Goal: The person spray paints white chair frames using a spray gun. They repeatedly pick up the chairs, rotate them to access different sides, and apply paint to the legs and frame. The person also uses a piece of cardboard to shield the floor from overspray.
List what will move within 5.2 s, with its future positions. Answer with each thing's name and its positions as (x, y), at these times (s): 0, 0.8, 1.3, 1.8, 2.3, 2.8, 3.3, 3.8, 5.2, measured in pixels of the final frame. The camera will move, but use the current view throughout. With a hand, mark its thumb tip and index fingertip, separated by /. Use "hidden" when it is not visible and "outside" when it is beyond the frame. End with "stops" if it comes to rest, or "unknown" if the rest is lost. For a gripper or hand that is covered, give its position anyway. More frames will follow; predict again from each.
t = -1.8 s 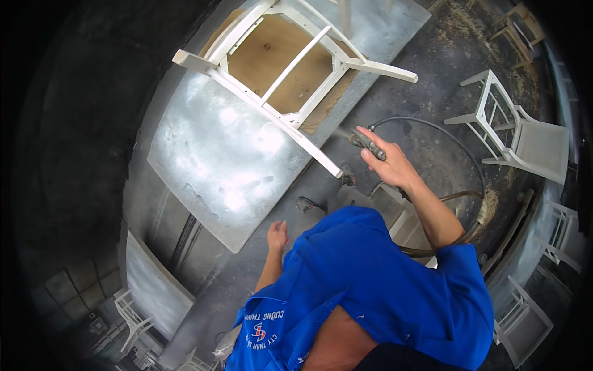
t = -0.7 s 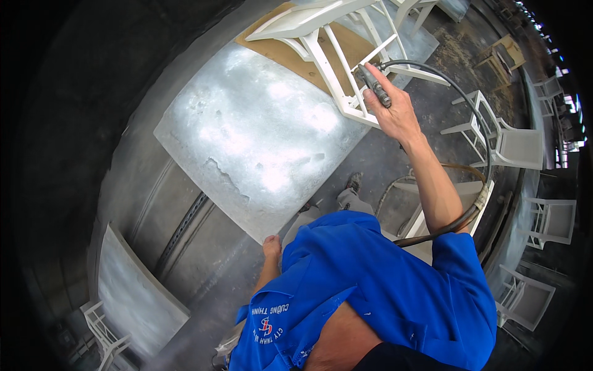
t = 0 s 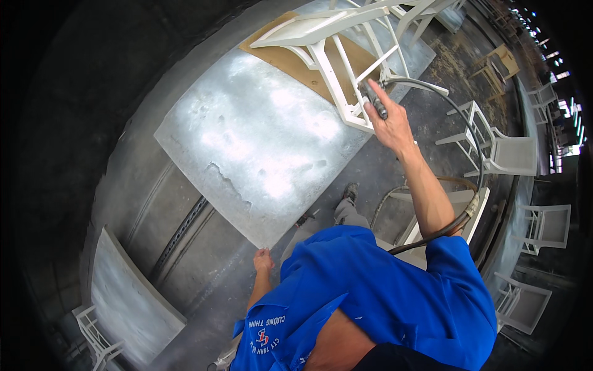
paint spray gun with hose: (373, 99) (385, 143) (417, 132) (423, 155) (439, 134) (449, 169) (453, 151) (454, 85) hidden
white mesh-back chair frame: (335, 56) (335, 56) (335, 56) (335, 56) (335, 56) (335, 56) (335, 56) (339, 44) outside
left hand: (268, 248)/(264, 249) (266, 251)/(263, 251) (265, 245)/(262, 246) (266, 235)/(263, 235) (294, 202)/(290, 204) (292, 176)/(289, 179) (290, 80)/(289, 87) (284, 43)/(293, 48) outside
right hand: (366, 104)/(369, 80) (378, 148)/(382, 129) (408, 136)/(416, 108) (415, 161)/(421, 137) (434, 141)/(438, 118) (447, 130)/(447, 114) (456, 118)/(453, 102) (446, 90)/(437, 72) (401, 69)/(405, 57)

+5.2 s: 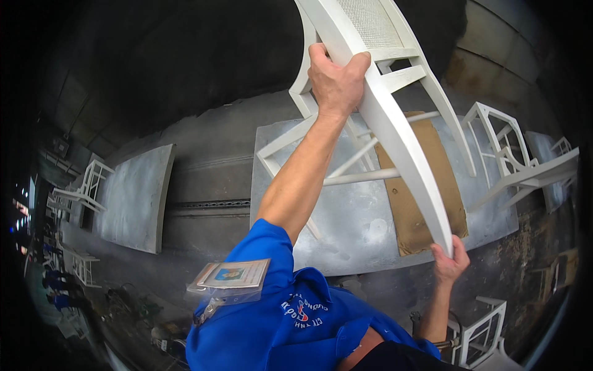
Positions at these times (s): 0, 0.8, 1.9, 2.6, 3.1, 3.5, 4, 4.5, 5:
paint spray gun with hose: hidden hidden (419, 336) (416, 322) hidden hidden hidden hidden hidden
white mesh-back chair frame: (371, 102) (322, 144) (344, 145) stops
brown cardboard sheet: (422, 185) (422, 185) (423, 188) (433, 189) (430, 202) (361, 232) (225, 274) (126, 284) (93, 253)
left hand: (361, 59)/(335, 52) (299, 214)/(298, 207) (389, 244)/(388, 245) (393, 235)/(394, 228) (420, 223)/(419, 219) (322, 249)/(327, 248) (193, 269)/(199, 264) (116, 288)/(117, 286) (102, 290)/(100, 289)
right hand: (431, 245)/(447, 236) (363, 257)/(374, 251) (424, 335)/(431, 333) (416, 325)/(423, 321) (406, 315)/(416, 308) (381, 292)/(390, 283) (301, 274)/(305, 263) (198, 249)/(202, 236) (144, 244)/(146, 234)

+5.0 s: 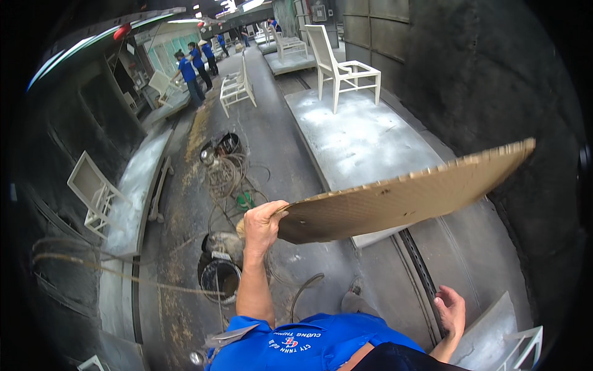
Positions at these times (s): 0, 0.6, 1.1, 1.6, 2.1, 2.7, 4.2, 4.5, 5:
paint spray gun with hose: hidden hidden (348, 183) (353, 166) (356, 154) (344, 165) (348, 9) (334, 9) (329, 15)
brown cardboard sheet: (394, 202) (356, 112) (357, 130) (364, 142) (363, 147) stops
left hand: (285, 211)/(285, 206) (290, 153)/(291, 148) (317, 134)/(318, 131) (329, 132)/(329, 130) (335, 135)/(339, 141) (310, 107)/(313, 110) (331, 6)/(336, 3) stops
right hand: (433, 298)/(441, 288) (394, 193)/(399, 187) (355, 163)/(364, 159) (366, 149)/(372, 147) (375, 127)/(384, 127) (337, 168)/(344, 170) (343, 2)/(354, 9) (337, 0)/(349, 4) outside/(338, 2)

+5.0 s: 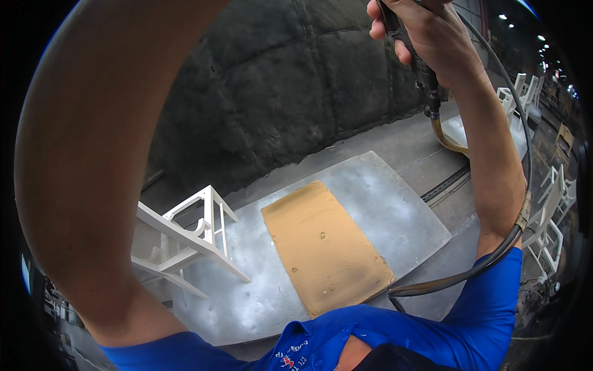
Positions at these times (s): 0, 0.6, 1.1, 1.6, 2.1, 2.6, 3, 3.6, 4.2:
paint spray gun with hose: (415, 46) (400, 39) (373, 28) (358, 21) (352, 17) (335, 4) outside (281, 70) (215, 235)
white mesh-back chair frame: (185, 239) (185, 239) (185, 239) (185, 239) (185, 239) (185, 239) (185, 239) (165, 242) (167, 257)
left hand: (301, 13)/(295, 1) (286, 3)/outside (272, 2)/outside outside outside outside outside (129, 184)/(122, 177) (86, 245)/(95, 243)
right hand: outside outside outside outside outside outside outside (259, 59)/(274, 45) (210, 244)/(215, 219)

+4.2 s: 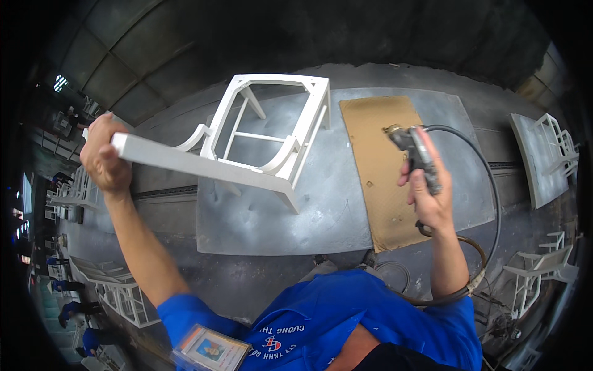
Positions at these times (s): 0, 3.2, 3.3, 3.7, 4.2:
paint spray gun with hose: (419, 156) (431, 124) (439, 134) (465, 162) (304, 121)
white mesh-back chair frame: (250, 148) (244, 130) (247, 127) (298, 90) (312, 83)
left hand: (101, 147)/(121, 132) (116, 94)/(102, 105) (134, 72)/(114, 91) outside (236, 32)/(254, 18)
right hand: (411, 169)/(417, 130) (420, 130)/(419, 111) (433, 135)/(433, 118) (471, 166)/(472, 150) (293, 132)/(308, 104)

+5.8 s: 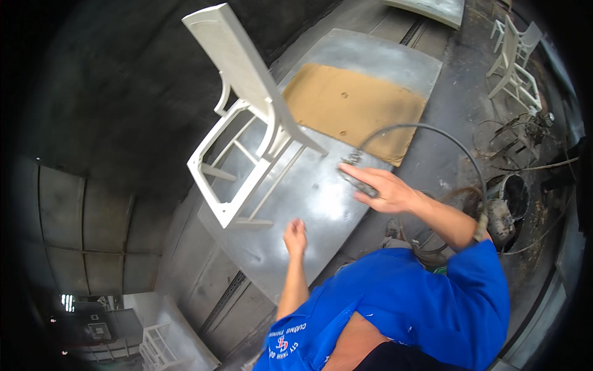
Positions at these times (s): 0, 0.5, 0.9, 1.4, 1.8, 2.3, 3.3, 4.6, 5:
paint spray gun with hose: (358, 181) (460, 181) (417, 125) (399, 95) (367, 148) (351, 187) (390, 126) (506, 102) hidden
white mesh-back chair frame: (246, 130) (245, 127) (260, 130) (254, 142) (237, 165) (227, 190) (272, 194) (310, 160) (306, 154)
left hand: (300, 220)/(297, 219) (273, 81)/(247, 87) (298, 143)/(281, 149) (244, 152)/(226, 175) (161, 130)/(146, 170) (150, 164)/(148, 205) (142, 179)/(151, 195) (237, 179)/(219, 182) (257, 202)/(244, 205)
right hand: (356, 197)/(342, 165) (455, 190)/(457, 164) (418, 135)/(409, 115) (399, 101)/(386, 93) (367, 151)/(357, 148) (354, 188)/(347, 192) (396, 127)/(382, 131) (499, 107)/(491, 90) unknown

